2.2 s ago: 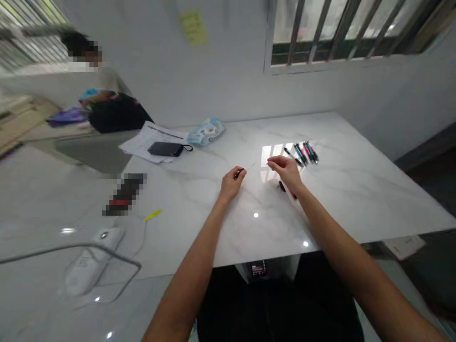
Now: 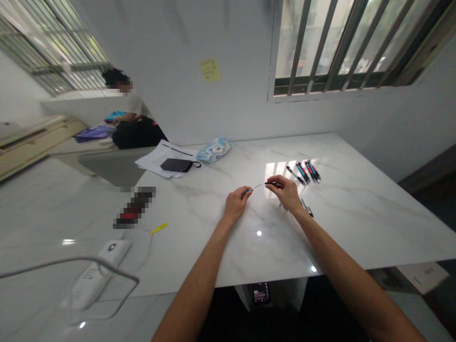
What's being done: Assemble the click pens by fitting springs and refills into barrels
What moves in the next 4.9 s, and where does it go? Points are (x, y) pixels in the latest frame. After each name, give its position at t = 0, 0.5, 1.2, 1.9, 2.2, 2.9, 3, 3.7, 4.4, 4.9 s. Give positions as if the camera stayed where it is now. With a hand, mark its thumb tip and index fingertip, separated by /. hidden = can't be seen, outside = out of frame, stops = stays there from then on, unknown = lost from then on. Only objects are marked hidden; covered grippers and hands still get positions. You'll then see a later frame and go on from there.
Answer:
blue click pen barrel: (247, 192) (246, 192) (259, 196) (257, 200) (255, 197) (256, 198) (256, 199) (257, 198) stops
black pen grip section: (274, 185) (269, 188) (272, 197) (266, 199) (264, 198) (266, 199) stops
left hand: (252, 191)/(254, 191) (251, 194)/(252, 192) (265, 194)/(264, 193) (264, 194)/(262, 195) (258, 194)/(258, 195) stops
right hand: (266, 184)/(267, 181) (265, 191)/(264, 185) (261, 195)/(267, 189) (266, 188)/(268, 189) (263, 193)/(263, 189) (263, 190)/(265, 193) (263, 189)/(266, 196) (263, 189)/(267, 195) (262, 190)/(266, 195) (263, 186)/(269, 200)

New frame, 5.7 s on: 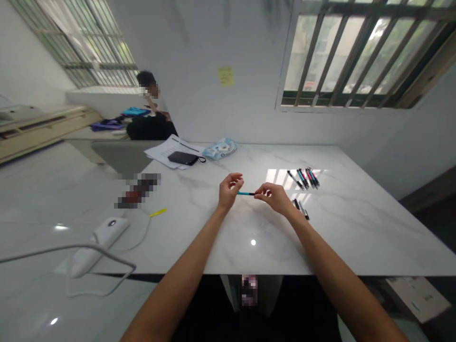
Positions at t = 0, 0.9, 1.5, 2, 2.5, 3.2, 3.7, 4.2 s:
blue click pen barrel: (245, 194) (292, 177) stops
black pen grip section: (256, 194) (296, 185) stops
black pen grip section: (296, 203) (296, 203) (251, 205) (245, 197) (252, 197) (262, 194) stops
left hand: (244, 178)/(242, 176) (239, 180)/(242, 179) (262, 198)/(260, 191) (256, 192)/(256, 188) (260, 191)/(257, 189) (264, 189)/(259, 188) stops
right hand: (253, 194)/(257, 196) (286, 203)/(278, 191) (262, 204)/(256, 191) (274, 197)/(272, 196) (259, 192)/(263, 187) stops

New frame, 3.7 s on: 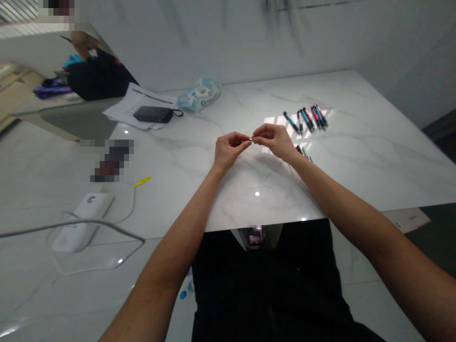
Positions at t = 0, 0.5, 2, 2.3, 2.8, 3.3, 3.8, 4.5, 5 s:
right hand: (250, 140)/(254, 136) (249, 141)/(254, 138) (249, 138)/(255, 147) (249, 141)/(253, 142) (249, 138)/(257, 147) stops

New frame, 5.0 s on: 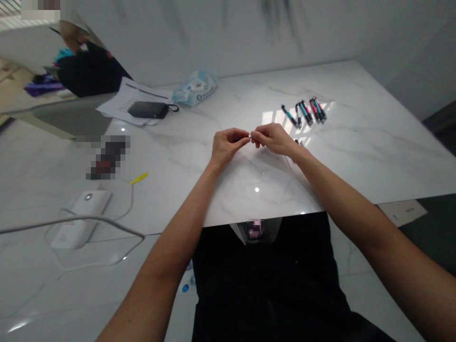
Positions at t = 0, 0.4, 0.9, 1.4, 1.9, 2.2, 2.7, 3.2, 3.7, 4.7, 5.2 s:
black pen grip section: (244, 138) (244, 138) (242, 138) (242, 138) (240, 138) (242, 139) (242, 134) (243, 134) (244, 135) (239, 129) (250, 143)
red click pen barrel: hidden hidden hidden hidden hidden hidden hidden hidden hidden (286, 147) (256, 152)
left hand: (255, 140)/(249, 136) (254, 142)/(248, 136) (254, 140)/(248, 135) (255, 141)/(247, 135) (254, 141)/(247, 135) (254, 142)/(248, 137) (253, 139)/(246, 131) (251, 136)/(245, 133) (251, 139)/(245, 132) (249, 135)/(243, 126) (258, 147)/(254, 140)
right hand: (248, 132)/(254, 144) (249, 132)/(255, 145) (247, 135)/(252, 145) (248, 134)/(254, 143) (248, 135)/(251, 143) (249, 136)/(253, 145) (249, 134)/(252, 139) (248, 132)/(251, 141) (248, 135)/(254, 142) (290, 160)/(274, 140) (257, 168)/(247, 136)

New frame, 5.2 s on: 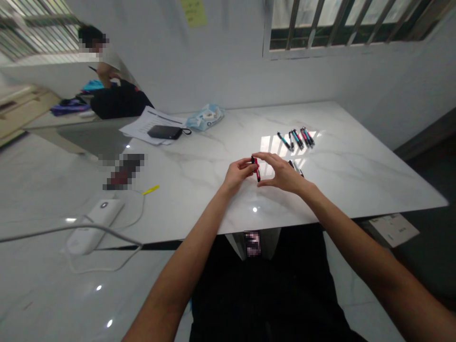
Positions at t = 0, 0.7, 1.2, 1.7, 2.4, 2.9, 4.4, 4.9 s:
black pen grip section: (253, 161) (245, 155) (247, 155) (252, 158) (254, 159) (246, 153) (268, 173) (269, 174)
red click pen barrel: (257, 169) (247, 163) (250, 159) (253, 161) (255, 160) (247, 156) (268, 182) (268, 183)
thin pen refill: hidden hidden hidden (285, 175) (285, 175) (280, 170) (277, 152) (275, 164)
left hand: (260, 165)/(256, 160) (251, 157)/(249, 153) (253, 159)/(251, 154) (256, 161)/(255, 158) (258, 163)/(257, 157) (250, 156)/(250, 151) (271, 179)/(272, 176) (272, 180)/(273, 177)
right hand: (258, 183)/(250, 156) (272, 161)/(272, 162) (258, 155)/(259, 154) (255, 155)/(256, 156) (259, 158)/(262, 157) (281, 177)/(287, 174) (279, 155)/(276, 154) (279, 155)/(279, 155)

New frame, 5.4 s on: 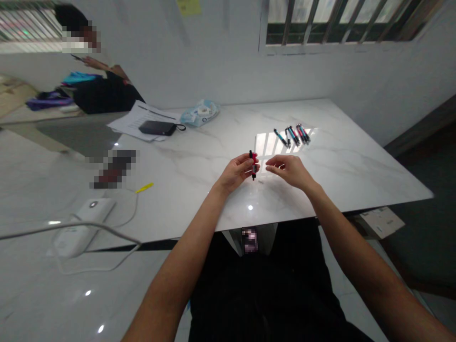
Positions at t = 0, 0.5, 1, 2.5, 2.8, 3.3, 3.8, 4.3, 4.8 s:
black pen grip section: (251, 156) (243, 153) (247, 160) (250, 158) (252, 159) (265, 136) (266, 146) (264, 151) (261, 150)
red click pen barrel: (254, 165) (246, 163) (246, 169) (250, 169) (253, 169) (249, 165) (235, 156) (234, 159) (234, 161)
thin pen refill: (255, 145) (247, 142) (255, 149) (261, 148) (263, 151) (260, 148) (248, 147) (250, 152) (250, 154)
left hand: (256, 159)/(257, 157) (247, 157)/(246, 153) (251, 163)/(250, 160) (254, 164)/(253, 159) (258, 163)/(254, 158) (254, 161)/(251, 150) (239, 158)/(242, 152) (241, 156)/(242, 158) (241, 158)/(242, 160)
right hand: (266, 168)/(266, 167) (260, 163)/(258, 163) (261, 144)/(262, 144) (253, 154)/(252, 150) (250, 155)/(254, 157) (269, 129)/(266, 132) (259, 149)/(259, 145) (257, 154)/(256, 147) (255, 152)/(255, 145)

